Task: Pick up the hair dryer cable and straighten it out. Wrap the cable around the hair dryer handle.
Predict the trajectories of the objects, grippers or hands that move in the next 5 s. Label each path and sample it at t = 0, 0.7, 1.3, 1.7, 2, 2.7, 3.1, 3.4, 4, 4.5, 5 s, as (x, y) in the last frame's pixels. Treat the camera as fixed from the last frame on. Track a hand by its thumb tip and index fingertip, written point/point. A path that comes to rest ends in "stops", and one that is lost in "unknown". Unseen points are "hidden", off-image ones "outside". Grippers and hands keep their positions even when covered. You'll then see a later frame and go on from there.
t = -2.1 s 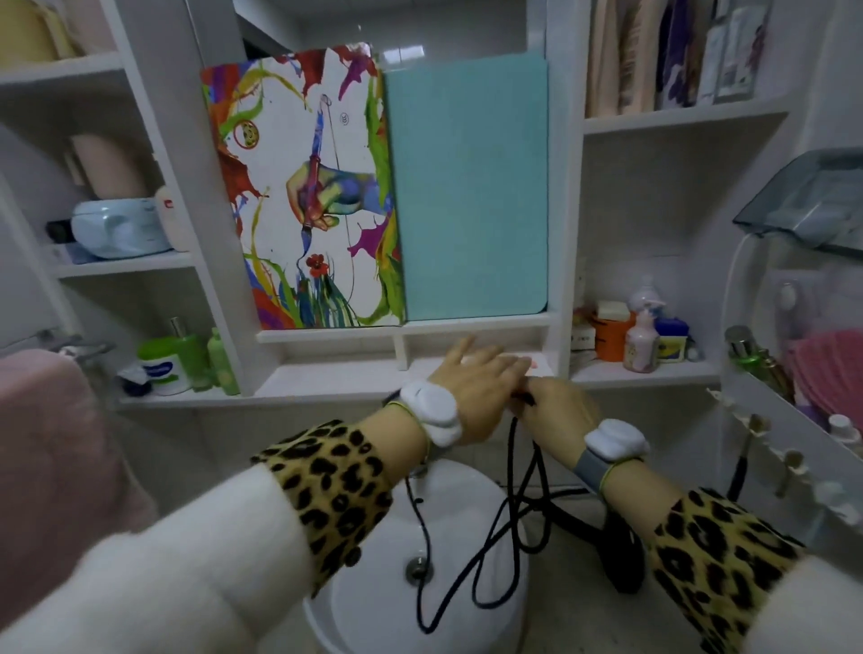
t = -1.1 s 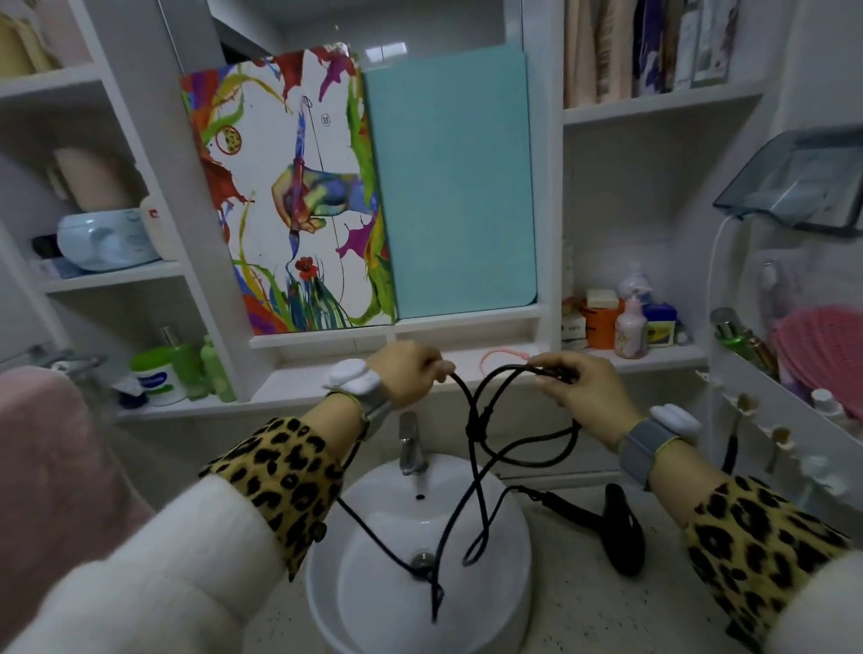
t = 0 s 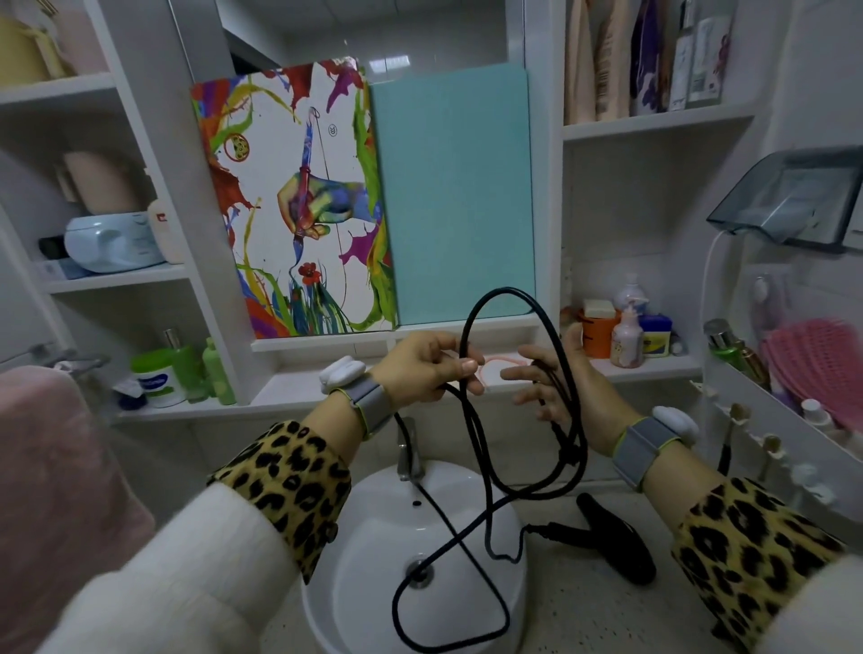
black hair dryer: (611, 539) (611, 539) (611, 539) (611, 539) (611, 539) (611, 539) (611, 539) (611, 539) (611, 539) (612, 535) (590, 514)
black hair dryer power cable: (496, 452) (490, 463) (491, 459) (489, 408) (520, 437) (607, 556) (650, 553) (614, 521) (598, 542) (649, 545) (659, 584)
left hand: (473, 363)/(479, 364) (479, 368)/(474, 319) (464, 336)/(465, 333) (419, 288)/(427, 301) (461, 331)/(461, 347) (584, 453)/(566, 462) (618, 432)/(624, 454) (608, 439)/(608, 447) (562, 495)/(557, 492) (574, 549)/(564, 551) (574, 537)/(565, 539)
right hand: (574, 323)/(514, 351) (511, 336)/(488, 340) (556, 351)/(535, 366) (545, 370)/(529, 394) (504, 394)/(507, 395) (585, 400)/(593, 388) (583, 466)/(587, 455) (577, 454)/(594, 425) (639, 461)/(644, 460) (645, 487)/(682, 478) (628, 518)/(692, 518)

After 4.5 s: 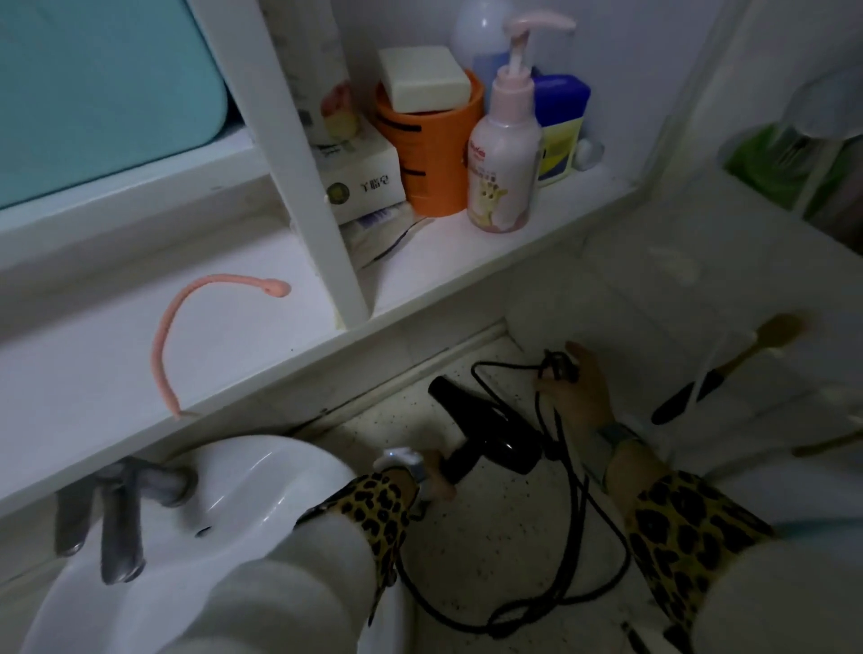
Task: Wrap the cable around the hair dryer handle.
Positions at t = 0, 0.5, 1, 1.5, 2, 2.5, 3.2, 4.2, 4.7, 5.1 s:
black hair dryer: (488, 429) (462, 430) (412, 467) (339, 568) outside outside outside hidden hidden hidden
black hair dryer power cable: (566, 506) (587, 558) outside outside outside (248, 481) outside outside hidden hidden
left hand: (453, 488)/(440, 481) (454, 490)/(441, 488) (406, 599)/(404, 629) outside unknown
right hand: (530, 384)/(567, 346) (515, 434)/(584, 396) (505, 523)/(531, 448) outside outside outside unknown

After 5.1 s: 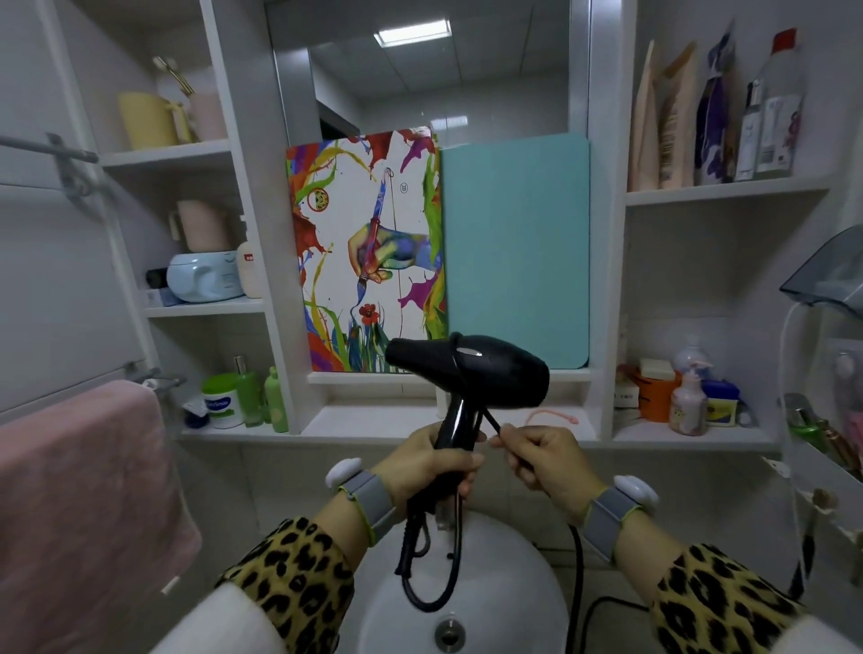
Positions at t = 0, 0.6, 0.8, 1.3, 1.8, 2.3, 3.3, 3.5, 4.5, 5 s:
black hair dryer: (475, 375) (514, 491) (511, 481) (515, 451) (511, 454) (504, 430) (496, 482) (482, 529) (514, 408) (534, 550)
black hair dryer power cable: (492, 425) (633, 509) (626, 514) (629, 525) (609, 519) (583, 479) (531, 463) (575, 514) (506, 456) (572, 554)
left hand: (483, 461)/(482, 443) (415, 521)/(429, 499) (426, 533)/(440, 510) (451, 526)/(452, 508) (446, 531)/(446, 518) (476, 525)/(470, 514) (412, 535)/(425, 523) (391, 536)/(399, 532) (519, 492)/(519, 488) (431, 543)/(440, 541)
right hand: (502, 426)/(492, 444) (536, 442)/(557, 455) (538, 435)/(567, 448) (545, 411)/(570, 427) (539, 412)/(557, 427) (543, 403)/(539, 426) (532, 479)/(550, 486) (530, 446)/(546, 452) (525, 482)/(515, 497) (560, 481)/(562, 486)

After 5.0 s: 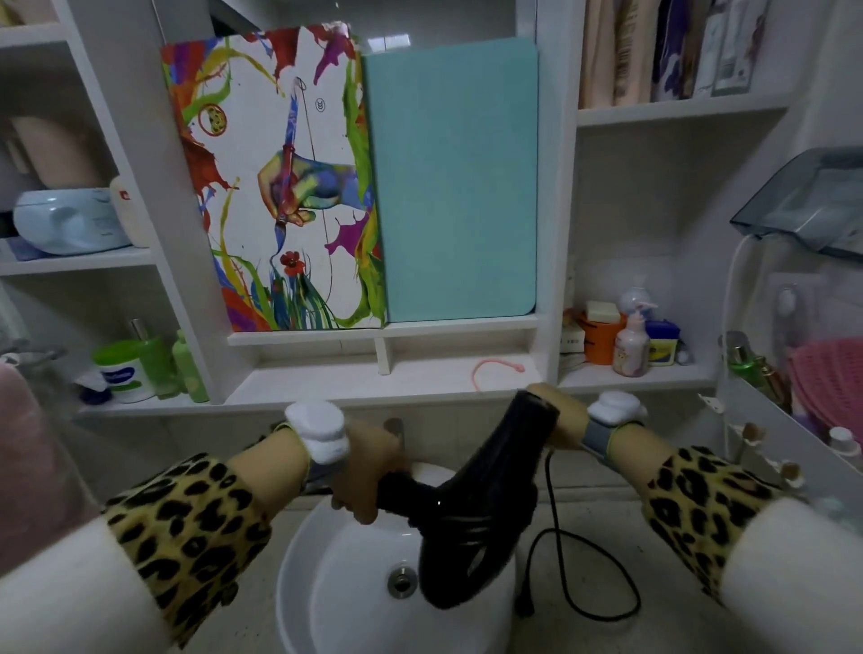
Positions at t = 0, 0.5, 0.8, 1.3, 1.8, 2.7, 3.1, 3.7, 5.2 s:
black hair dryer: (479, 510) (461, 475) (455, 426) (471, 450) (448, 508) (486, 467) (480, 614) (466, 545) (458, 540)
black hair dryer power cable: (519, 506) (475, 461) (454, 448) (451, 452) (460, 464) (471, 487) (453, 547) (475, 520) (440, 513)
left hand: (366, 514)/(378, 508) (393, 509)/(388, 506) (432, 513)/(427, 504) (396, 513)/(400, 512) (379, 495)/(385, 484) (440, 560)/(423, 548) (386, 554)/(391, 561) (401, 549)/(407, 550) (381, 510)/(389, 504)
right hand: (508, 435)/(510, 440) (477, 438)/(471, 434) (482, 460)/(470, 460) (502, 483)/(516, 495) (480, 438)/(484, 438) (518, 531)/(526, 538) (477, 503)/(490, 496) (475, 502)/(474, 497) (479, 471)/(486, 473)

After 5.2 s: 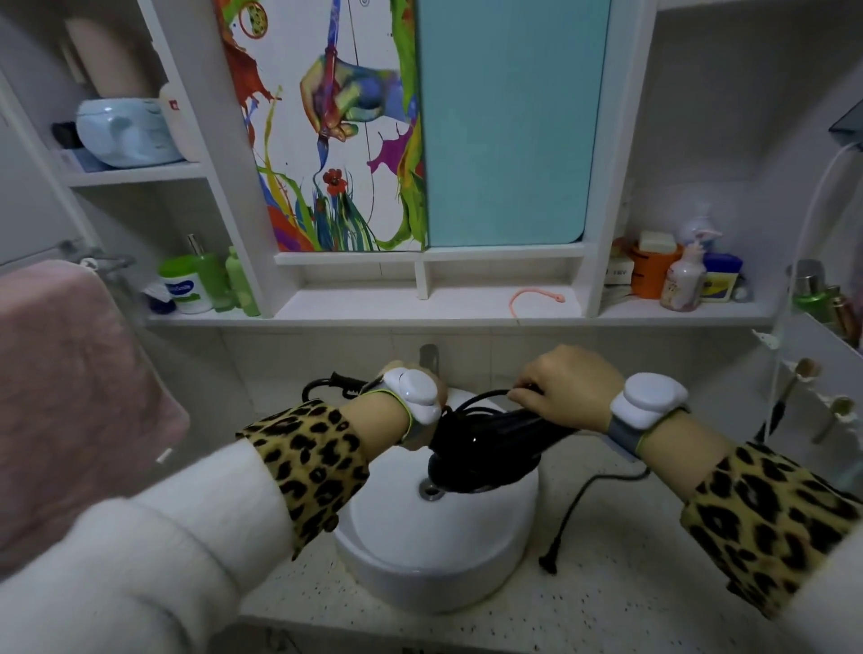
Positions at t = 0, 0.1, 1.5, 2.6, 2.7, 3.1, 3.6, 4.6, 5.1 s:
black hair dryer: (485, 448) (487, 440) (484, 489) (505, 401) (513, 421) (502, 487) (496, 405) (496, 347) (420, 317)
black hair dryer power cable: (469, 421) (478, 420) (464, 443) (480, 431) (487, 448) (471, 451) (487, 430) (520, 375) (465, 338)
left hand: (414, 418)/(421, 413) (412, 421)/(421, 420) (432, 421)/(431, 428) (462, 492)/(447, 480) (446, 494)/(435, 483) (412, 450)/(418, 456) (485, 490)/(475, 486) (565, 398)/(585, 391) (516, 345)/(518, 350)
right hand: (509, 385)/(515, 389) (506, 386)/(521, 394) (504, 406)/(518, 411) (543, 449)/(553, 451) (548, 432)/(560, 448) (501, 419)/(518, 416) (514, 405)/(528, 413) (559, 401)/(541, 415) (591, 377)/(589, 378)

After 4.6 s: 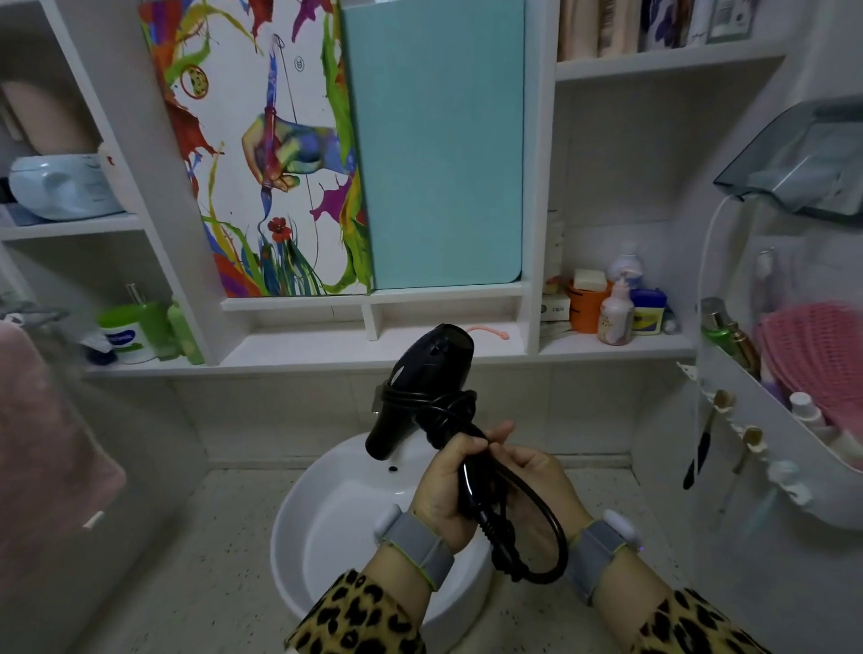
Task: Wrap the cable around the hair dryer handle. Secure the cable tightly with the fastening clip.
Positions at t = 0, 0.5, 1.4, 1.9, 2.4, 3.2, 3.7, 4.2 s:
black hair dryer: (423, 391) (350, 363) (308, 327) (326, 339) (335, 350) (333, 355) (353, 365) (424, 387)
black hair dryer power cable: (448, 418) (395, 382) (350, 334) (367, 341) (378, 351) (381, 355) (403, 367) (468, 400)
pink cable tie: (487, 328) (487, 328) (456, 352) (473, 346) (467, 382) (468, 385) (507, 378) (565, 443)
left hand: (488, 441)/(512, 432) (447, 387)/(448, 393) (397, 331)/(387, 333) (418, 335)/(414, 337) (432, 347)/(426, 349) (434, 352)/(434, 354) (450, 366)/(455, 365) (509, 393)/(492, 406)
right hand: (484, 444)/(472, 457) (526, 415)/(524, 416) (458, 342)/(458, 345) (464, 376)/(459, 374) (470, 383)/(464, 378) (466, 392)/(468, 379) (507, 360)/(502, 359) (569, 426)/(555, 432)

